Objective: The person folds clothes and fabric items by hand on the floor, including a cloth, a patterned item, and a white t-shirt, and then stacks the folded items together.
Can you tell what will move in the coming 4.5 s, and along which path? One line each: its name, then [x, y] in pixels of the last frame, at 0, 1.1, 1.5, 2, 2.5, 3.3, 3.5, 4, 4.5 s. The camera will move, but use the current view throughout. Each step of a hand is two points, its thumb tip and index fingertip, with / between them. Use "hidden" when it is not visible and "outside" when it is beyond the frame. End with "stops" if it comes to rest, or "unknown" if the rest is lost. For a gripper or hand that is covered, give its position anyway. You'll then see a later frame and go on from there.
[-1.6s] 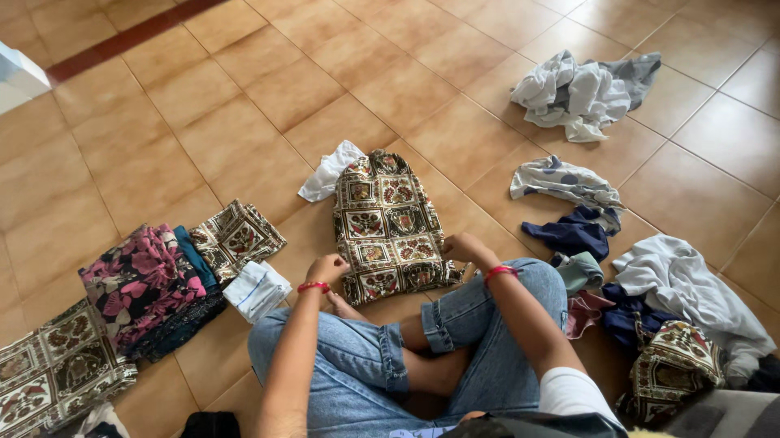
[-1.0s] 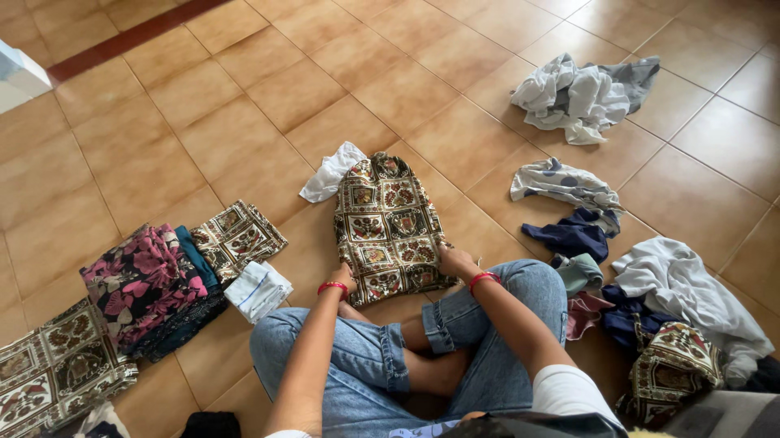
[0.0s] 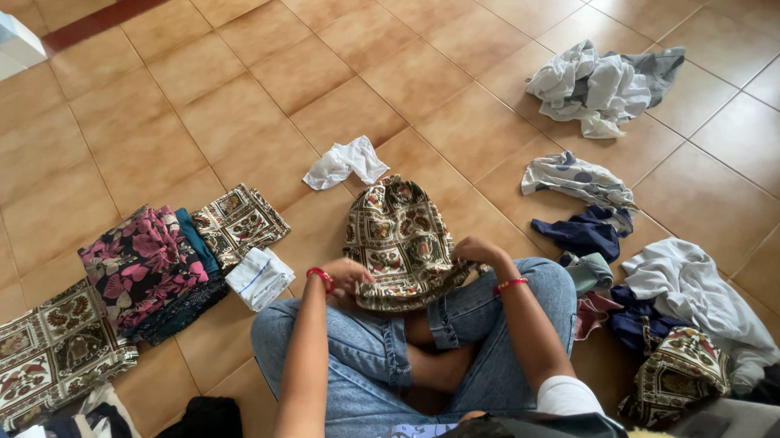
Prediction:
brown patterned drawstring cover: [400, 243] [400, 251] [401, 249] [390, 228] [390, 227] [401, 228] [406, 239] [390, 233] [374, 236]
left hand: [366, 276]/[370, 281] [363, 255]/[334, 242] [357, 244]/[360, 247] [356, 235]/[330, 232] [353, 229]/[346, 234] [347, 244]/[345, 233] [334, 236]/[334, 237] [323, 212]/[326, 215] [367, 276]/[357, 275]
right hand: [451, 259]/[453, 260] [433, 250]/[437, 236] [446, 237]/[439, 231] [436, 232]/[449, 213] [440, 243]/[443, 228] [464, 216]/[461, 207] [500, 224]/[490, 215] [454, 176]/[451, 168] [428, 287]/[442, 275]

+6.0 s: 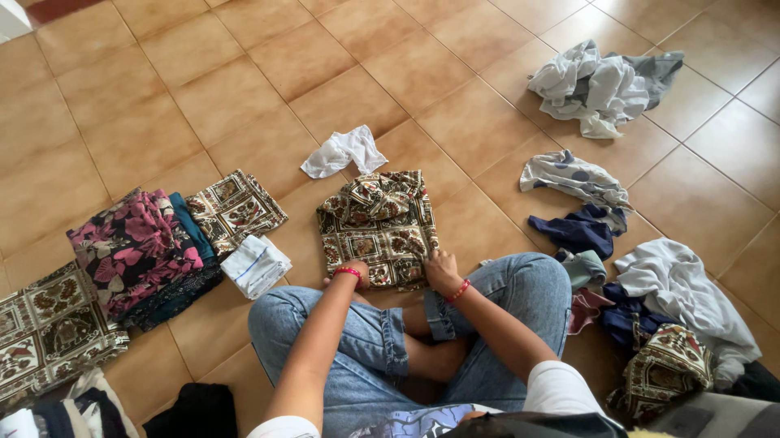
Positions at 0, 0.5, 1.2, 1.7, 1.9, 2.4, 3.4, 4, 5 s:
left hand: [363, 286]/[362, 278] [361, 268]/[360, 267] [395, 291]/[406, 267] [380, 231]/[376, 227] [378, 208]/[370, 204] [382, 220]/[374, 205] [377, 248]/[370, 240] [377, 231]/[367, 212] [412, 276]/[399, 239]
right hand: [428, 267]/[428, 262] [421, 276]/[417, 274] [430, 246]/[433, 244] [407, 270]/[406, 257] [415, 285]/[408, 265] [404, 283]/[390, 268] [398, 225]/[397, 213] [414, 210]/[437, 195] [403, 220]/[397, 203]

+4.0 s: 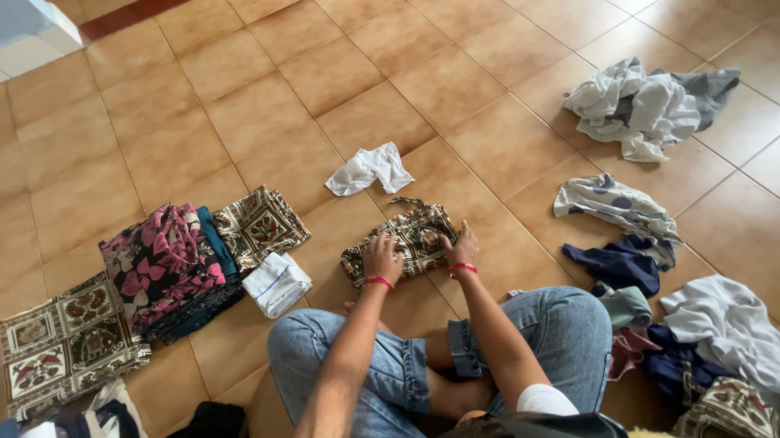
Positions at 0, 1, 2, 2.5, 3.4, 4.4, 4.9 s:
brown patterned drawstring cover: [402, 243] [407, 255] [397, 251] [219, 200] [234, 226] [247, 223] [266, 223]
left hand: [402, 251]/[393, 230] [436, 299]/[424, 259] [391, 249]/[382, 251] [232, 217]/[226, 218] [242, 233]/[247, 231] [277, 214]/[258, 202] [314, 232]/[281, 212]
right hand: [441, 231]/[467, 217] [430, 243]/[424, 224] [423, 252]/[427, 241] [403, 281]/[414, 256] stops

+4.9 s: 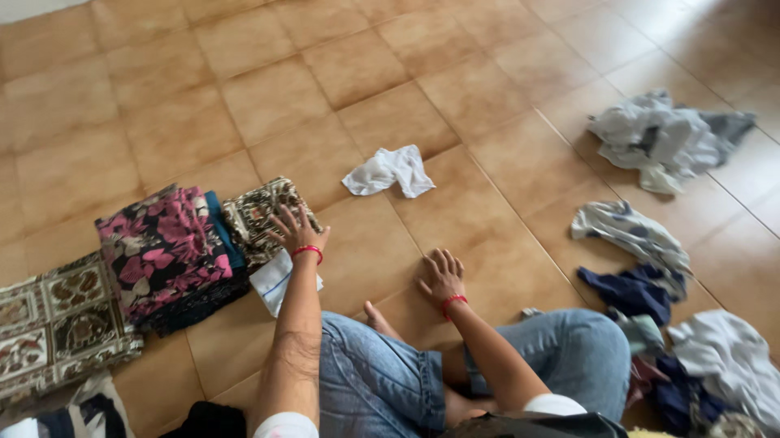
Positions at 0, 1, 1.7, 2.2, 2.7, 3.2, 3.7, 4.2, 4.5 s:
brown patterned drawstring cover: outside outside [730, 331] [450, 245] [462, 250] [480, 284] [471, 248] [462, 191] [435, 241]
left hand: [328, 228]/[297, 204] [433, 289]/[428, 264] [434, 300]/[423, 280] [456, 294]/[427, 255] [433, 244]/[430, 229] [485, 282]/[488, 272] [410, 182]/[412, 184] [407, 227]/[408, 225] [389, 279]/[382, 287]
right hand: [418, 279]/[428, 256] [605, 330]/[636, 327] [742, 337]/[742, 323] [569, 289]/[569, 259] [543, 287]/[538, 284] [553, 275]/[546, 274] [578, 196]/[572, 197] [558, 224]/[544, 214] [509, 278]/[503, 285]

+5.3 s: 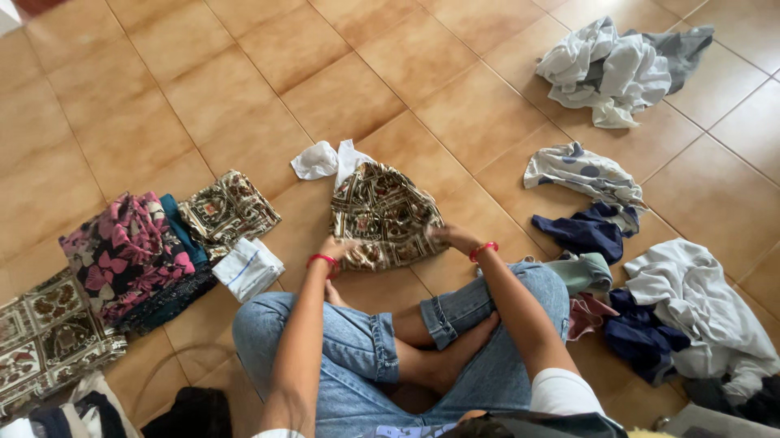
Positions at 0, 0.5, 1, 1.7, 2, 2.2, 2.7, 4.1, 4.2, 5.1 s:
brown patterned drawstring cover: [384, 219] [401, 225] [398, 234] [420, 239] [411, 229] [407, 220] [401, 239] [391, 247] [389, 249] [396, 247]
left hand: [356, 232]/[342, 231] [347, 228]/[352, 227] [358, 224]/[358, 216] [350, 240]/[346, 235] [339, 192]/[339, 185] [347, 199]/[343, 194] [343, 255]/[344, 251] [430, 290]/[416, 264] [431, 288]/[418, 260] [390, 245]/[380, 247]
right hand: [428, 239]/[422, 234] [461, 218]/[454, 206] [464, 213]/[456, 205] [504, 209]/[506, 200] [472, 163]/[475, 159] [451, 177]/[452, 168] [462, 242]/[456, 241] [390, 253]/[388, 245] [396, 249]/[393, 236] [412, 248]/[423, 228]

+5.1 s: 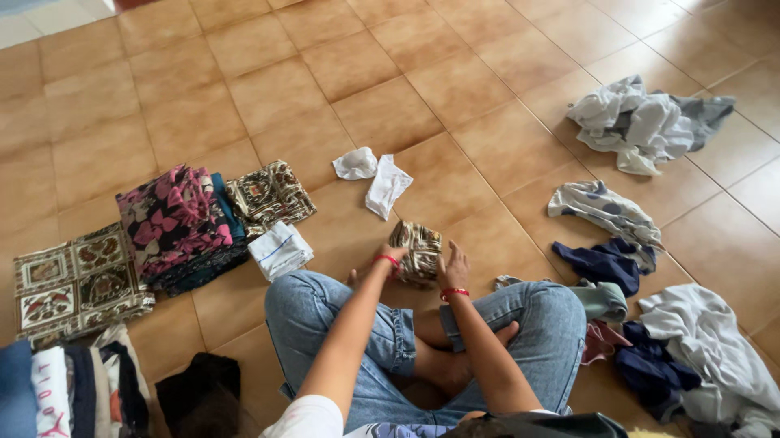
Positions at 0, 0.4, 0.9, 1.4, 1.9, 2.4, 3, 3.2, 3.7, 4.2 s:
brown patterned drawstring cover: [268, 195] [268, 195] [268, 195] [268, 195] [246, 197] [170, 204] [110, 270] [90, 266] outside [48, 282]
brown patterned drawstring cover: [417, 252] [298, 172] [257, 188] [261, 189] [249, 180] [159, 180] [100, 228] [77, 251] outside [30, 292]
folded brown patterned cloth: hidden [301, 207] [301, 207] [301, 207] [267, 213] [206, 215] [144, 279] [132, 267] [16, 237] [92, 283]
left hand: [412, 249]/[401, 251] [294, 185]/[290, 190] [258, 196]/[224, 208] [259, 200]/[235, 217] [246, 203]/[231, 206] [169, 233]/[191, 208] [116, 271]/[132, 265] [87, 288]/[109, 279] outside [55, 298]/[91, 311]
right hand: [435, 252]/[447, 235] [422, 258]/[439, 241] [421, 258]/[437, 244] [306, 205]/[325, 191] [268, 182]/[271, 185] [194, 178]/[190, 181] [122, 234]/[128, 223] [146, 216]/[153, 222] [165, 310]/[158, 292] [170, 301]/[164, 281]

